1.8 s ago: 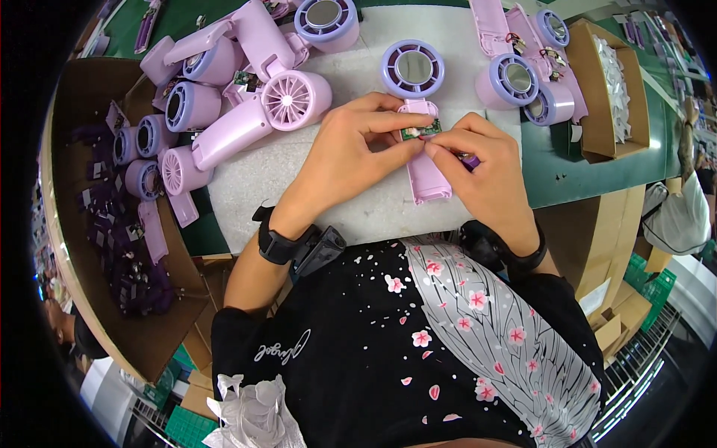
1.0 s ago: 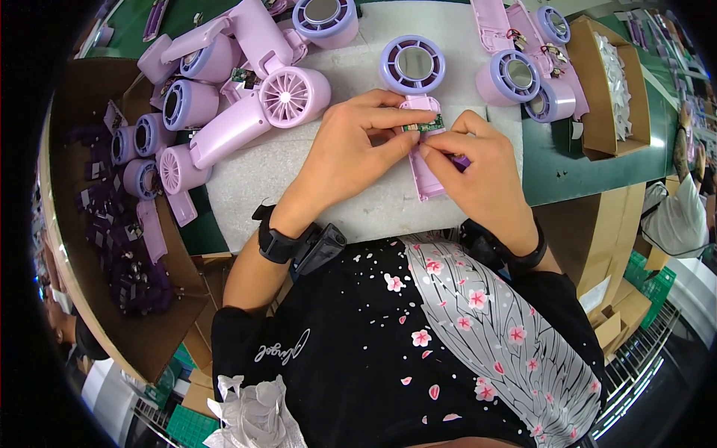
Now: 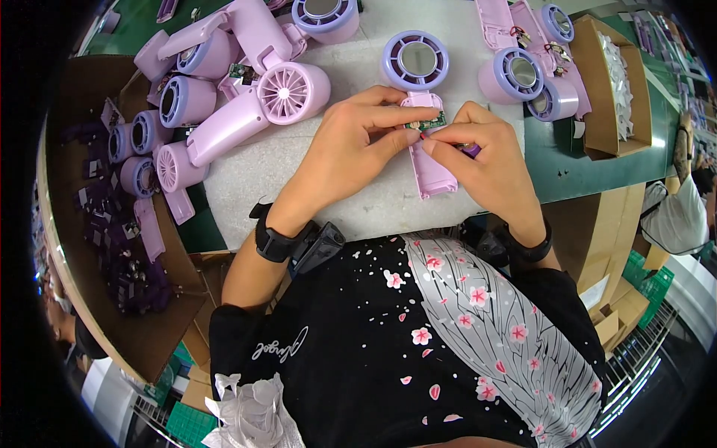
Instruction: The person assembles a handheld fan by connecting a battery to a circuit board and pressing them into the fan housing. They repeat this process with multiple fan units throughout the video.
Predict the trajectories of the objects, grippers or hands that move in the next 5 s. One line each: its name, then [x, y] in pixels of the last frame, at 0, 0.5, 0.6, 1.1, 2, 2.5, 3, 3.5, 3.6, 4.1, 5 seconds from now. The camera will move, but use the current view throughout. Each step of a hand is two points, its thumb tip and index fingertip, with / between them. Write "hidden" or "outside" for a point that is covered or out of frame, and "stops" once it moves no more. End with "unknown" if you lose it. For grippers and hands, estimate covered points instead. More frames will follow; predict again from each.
open pink fan housing with lavender head: [420, 96] [421, 96] [421, 96] [420, 96] [420, 99] [420, 97] [420, 97] [419, 94] [419, 92] [413, 108] [390, 103]
purple two-cell battery pack: [469, 150] [464, 156] [463, 155] [463, 154] [465, 146] [466, 139] [467, 141] [469, 151] [465, 150] [457, 159] [430, 156]
small green circuit board: [425, 122] [427, 121] [427, 122] [425, 124] [426, 126] [426, 126] [424, 125] [422, 120] [421, 120] [416, 130] [397, 125]
white adhesive backing paper: hidden hidden hidden hidden hidden hidden hidden [479, 147] [478, 149] [468, 158] [443, 150]
left hand: [408, 136]/[429, 110] [404, 135]/[429, 113] [401, 137]/[428, 113] [399, 140]/[428, 111] [403, 144]/[428, 113] [402, 143]/[426, 115] [401, 142]/[426, 117] [407, 139]/[429, 110] [406, 138]/[427, 110] [400, 146]/[424, 123] [382, 140]/[400, 115]
right hand: [432, 148]/[433, 138] [430, 147]/[428, 134] [429, 146]/[427, 136] [427, 148]/[428, 138] [433, 137]/[435, 108] [431, 140]/[428, 106] [431, 145]/[434, 101] [464, 169]/[480, 139] [473, 172]/[487, 149] [466, 180]/[471, 167] [448, 176]/[454, 165]

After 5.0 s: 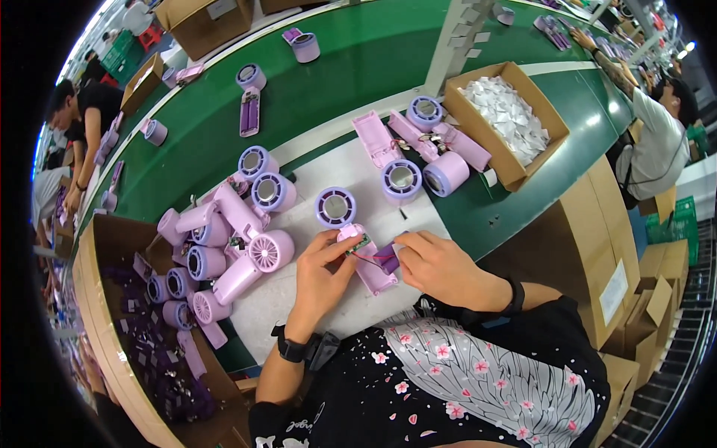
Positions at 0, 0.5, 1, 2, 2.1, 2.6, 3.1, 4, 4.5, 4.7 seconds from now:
open pink fan housing with lavender head: [348, 231] [347, 229] [351, 221] [355, 221] stops
purple two-cell battery pack: [391, 258] [396, 252] [398, 253] [413, 266] [415, 268] [398, 276] [386, 270] [393, 262] stops
small green circuit board: [358, 244] [356, 243] [361, 236] [366, 238] stops
white adhesive backing paper: [398, 250] [456, 196] hidden hidden hidden hidden hidden hidden hidden hidden
left hand: [352, 259]/[358, 237] [351, 256]/[354, 233] [354, 252]/[360, 227] [361, 252]/[366, 226] [361, 252]/[367, 226] [361, 250]/[366, 227] [358, 248]/[365, 227] [364, 251]/[369, 227] [375, 258]/[369, 225] [376, 261]/[368, 225]
right hand: [409, 267]/[409, 257] [478, 194]/[477, 184] [398, 269]/[391, 244] [428, 292]/[384, 244] [430, 293]/[387, 246] [417, 294]/[382, 252] [402, 289]/[381, 261] [409, 282]/[404, 261] [407, 277]/[406, 259] [405, 276]/[406, 256]

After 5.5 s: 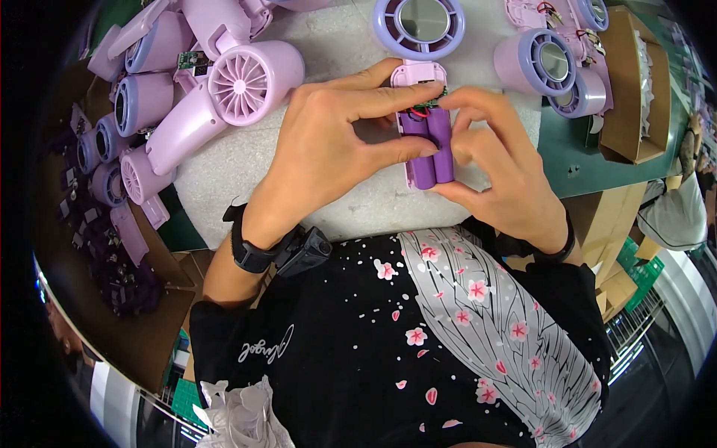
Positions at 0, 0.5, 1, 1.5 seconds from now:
open pink fan housing with lavender head: [419, 69] [424, 81] [424, 82] [434, 79]
purple two-cell battery pack: [427, 148] [429, 151] [430, 151] [446, 149]
left hand: [412, 150]/[428, 88] [418, 146]/[433, 93] [415, 147]/[431, 93] [438, 145]/[451, 92]
right hand: [436, 184]/[457, 156] [425, 155]/[431, 119] [431, 136]/[437, 125] [432, 159]/[450, 101]

